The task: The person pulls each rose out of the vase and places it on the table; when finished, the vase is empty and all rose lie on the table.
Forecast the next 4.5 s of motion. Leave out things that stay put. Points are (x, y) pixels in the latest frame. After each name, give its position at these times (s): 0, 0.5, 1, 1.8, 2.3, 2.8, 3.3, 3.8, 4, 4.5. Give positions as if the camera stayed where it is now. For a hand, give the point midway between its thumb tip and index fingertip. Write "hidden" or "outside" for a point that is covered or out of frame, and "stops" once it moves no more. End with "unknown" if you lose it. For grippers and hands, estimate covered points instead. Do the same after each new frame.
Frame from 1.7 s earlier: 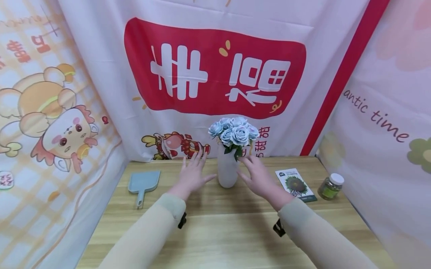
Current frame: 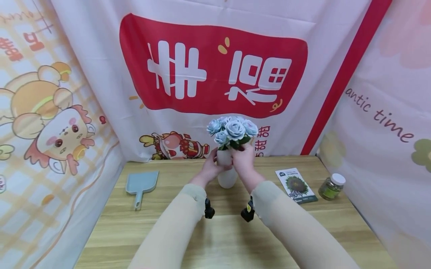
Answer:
light blue rose: (235, 130) (263, 118) (293, 113) (269, 154) (262, 181) (263, 196) (260, 197) (258, 194) stops
light blue rose: (249, 129) (272, 116) (308, 120) (307, 147) (285, 172) (271, 187) (266, 187) (270, 184) (268, 184) (264, 182)
right hand: (227, 145) (243, 132) (273, 134) (284, 169) (275, 194) (268, 208) (270, 211) (265, 209) stops

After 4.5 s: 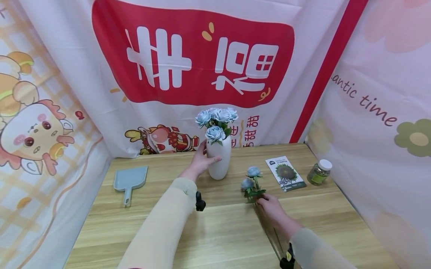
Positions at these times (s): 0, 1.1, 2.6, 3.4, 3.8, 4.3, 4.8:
light blue rose: (254, 173) (251, 168) (270, 178) (265, 181) stops
left hand: (211, 146) (245, 202) (241, 204) (228, 191) (203, 157) (214, 146) (215, 146)
right hand: (253, 199) (246, 194) (272, 199) (277, 200) (275, 193) (258, 159) (234, 136)

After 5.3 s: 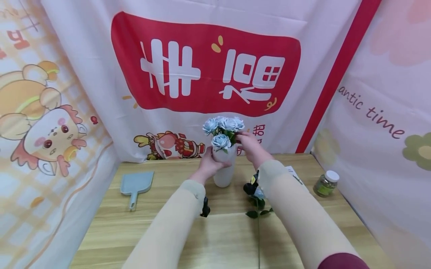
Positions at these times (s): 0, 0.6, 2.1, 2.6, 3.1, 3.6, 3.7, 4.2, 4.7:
light blue rose: (236, 125) (253, 114) (235, 190) (235, 195) (231, 196) stops
light blue rose: (228, 125) (228, 125) (228, 125) (228, 125) (228, 125) (233, 127) (232, 128) (242, 123) (251, 108)
right hand: (231, 133) (242, 117) (229, 198) (232, 206) (233, 164) (228, 142) (228, 141) (235, 134) (242, 119)

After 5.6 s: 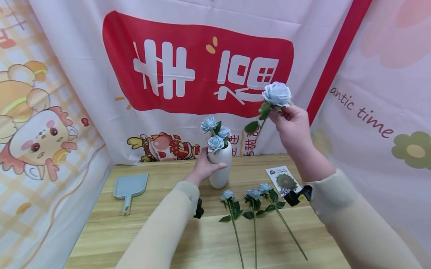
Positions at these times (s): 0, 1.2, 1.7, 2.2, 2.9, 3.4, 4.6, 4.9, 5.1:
light blue rose: (276, 96) (299, 201) (297, 205) stops
light blue rose: (209, 124) (209, 124) (209, 124) (209, 124) (209, 124) (209, 124) (213, 117) (197, 95) (178, 82)
left hand: (216, 154) (216, 154) (216, 154) (215, 154) (215, 154) (213, 153) (210, 122) (198, 100) (181, 90)
right hand: (266, 104) (303, 211) (300, 214) unknown

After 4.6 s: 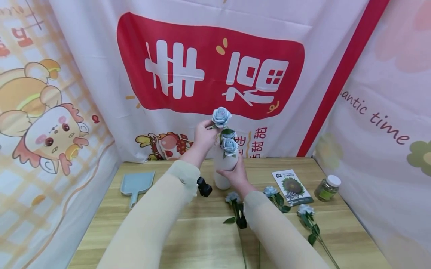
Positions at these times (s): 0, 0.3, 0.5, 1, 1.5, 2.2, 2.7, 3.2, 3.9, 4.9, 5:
light blue rose: (221, 117) (206, 95) (188, 83) (187, 147) (205, 197) (195, 198) stops
light blue rose: (229, 146) (229, 146) (229, 146) (229, 146) (229, 146) (229, 146) (229, 146) (231, 146) (229, 136) (156, 122) (158, 136)
left hand: (218, 122) (207, 101) (191, 90) (187, 156) (203, 203) (198, 206) (203, 171) (226, 150) (223, 140) (165, 128) (165, 142)

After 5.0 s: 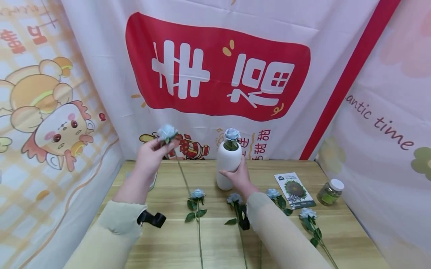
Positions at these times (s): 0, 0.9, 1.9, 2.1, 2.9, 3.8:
light blue rose: (168, 134) (171, 202) (180, 200) stops
light blue rose: (232, 135) (232, 135) (232, 135) (232, 135) (240, 134) (163, 88)
left hand: (171, 141) (168, 210) (196, 150) (216, 142) (234, 136) (173, 92)
right hand: (225, 162) (227, 162) (228, 153) stops

